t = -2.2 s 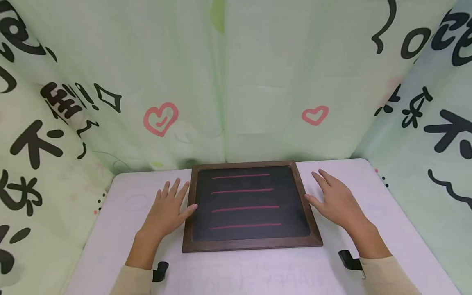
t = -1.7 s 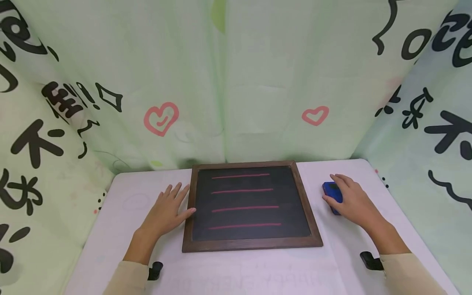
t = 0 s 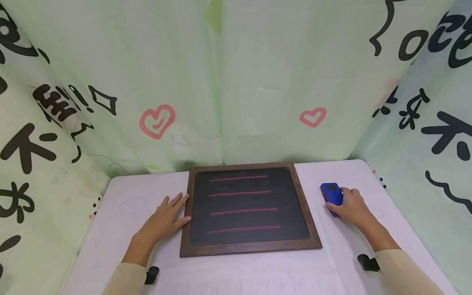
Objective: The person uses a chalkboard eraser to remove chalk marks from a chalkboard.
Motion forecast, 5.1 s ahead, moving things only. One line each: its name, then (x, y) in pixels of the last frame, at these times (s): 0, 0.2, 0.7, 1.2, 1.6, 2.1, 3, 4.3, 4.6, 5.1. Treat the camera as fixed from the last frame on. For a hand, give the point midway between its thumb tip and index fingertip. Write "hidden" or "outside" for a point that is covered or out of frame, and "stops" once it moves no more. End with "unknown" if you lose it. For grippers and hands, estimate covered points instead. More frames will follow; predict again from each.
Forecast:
blue chalkboard eraser: (333, 198) (334, 198) (332, 193) (315, 181) (300, 173) (287, 172) (267, 174) (210, 178) stops
right hand: (339, 197) (340, 196) (337, 192) (320, 181) (305, 172) (292, 170) (271, 172) (216, 177) stops

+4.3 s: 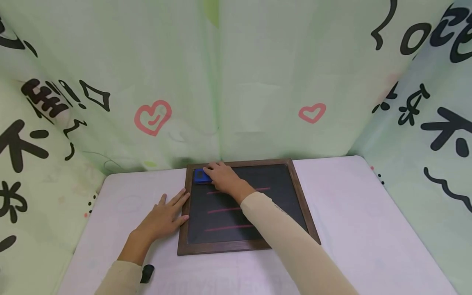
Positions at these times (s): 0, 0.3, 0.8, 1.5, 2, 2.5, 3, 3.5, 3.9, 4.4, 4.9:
blue chalkboard eraser: (208, 175) (205, 175) (206, 175) (241, 172) (270, 170) (273, 170) (256, 171) (228, 172) (211, 174) (205, 174) (206, 175)
right hand: (214, 175) (211, 175) (214, 174) (247, 172) (277, 169) (278, 168) (261, 169) (233, 172) (217, 173) (211, 174) (212, 175)

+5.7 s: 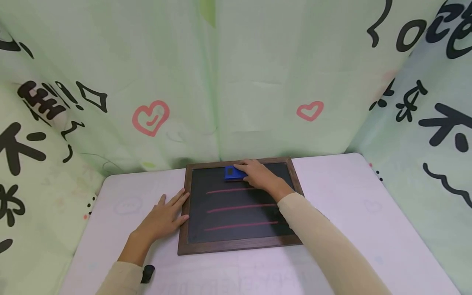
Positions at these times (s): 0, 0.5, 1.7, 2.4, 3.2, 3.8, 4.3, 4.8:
blue chalkboard eraser: (238, 172) (268, 169) (276, 185) (267, 185) (219, 191) (203, 194) (206, 193) (233, 189)
right hand: (244, 171) (274, 167) (282, 183) (272, 184) (225, 190) (211, 193) (214, 192) (239, 189)

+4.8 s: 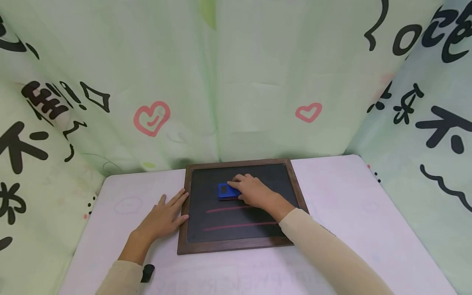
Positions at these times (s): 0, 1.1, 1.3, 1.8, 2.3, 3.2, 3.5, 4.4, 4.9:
blue chalkboard eraser: (232, 190) (276, 185) (273, 186) (253, 187) (221, 189) (203, 192) (203, 193) (242, 188) (267, 186)
right hand: (239, 189) (281, 184) (279, 184) (258, 186) (226, 188) (210, 191) (211, 191) (248, 187) (273, 185)

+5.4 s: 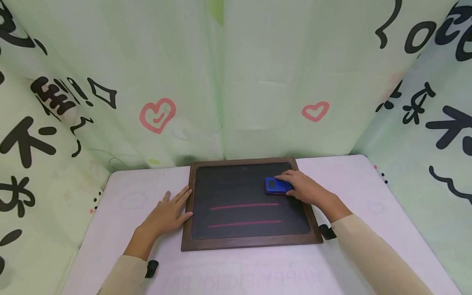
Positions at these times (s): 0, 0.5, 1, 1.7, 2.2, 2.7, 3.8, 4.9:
blue chalkboard eraser: (280, 184) (283, 194) (284, 203) (274, 203) (252, 205) (224, 205) (209, 205) (267, 205)
right hand: (285, 184) (288, 194) (289, 203) (278, 203) (257, 204) (229, 204) (215, 204) (272, 203)

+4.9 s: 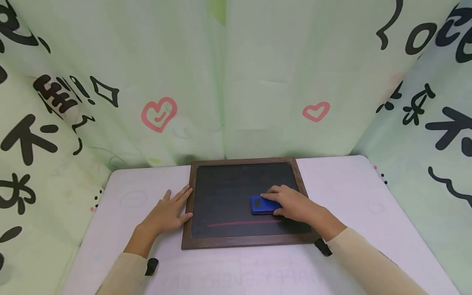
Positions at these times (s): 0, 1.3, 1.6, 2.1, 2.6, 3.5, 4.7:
blue chalkboard eraser: (267, 204) (251, 203) (233, 202) (212, 198) (207, 196) (222, 206) (284, 201)
right hand: (272, 202) (256, 202) (238, 202) (219, 198) (214, 197) (230, 205) (288, 200)

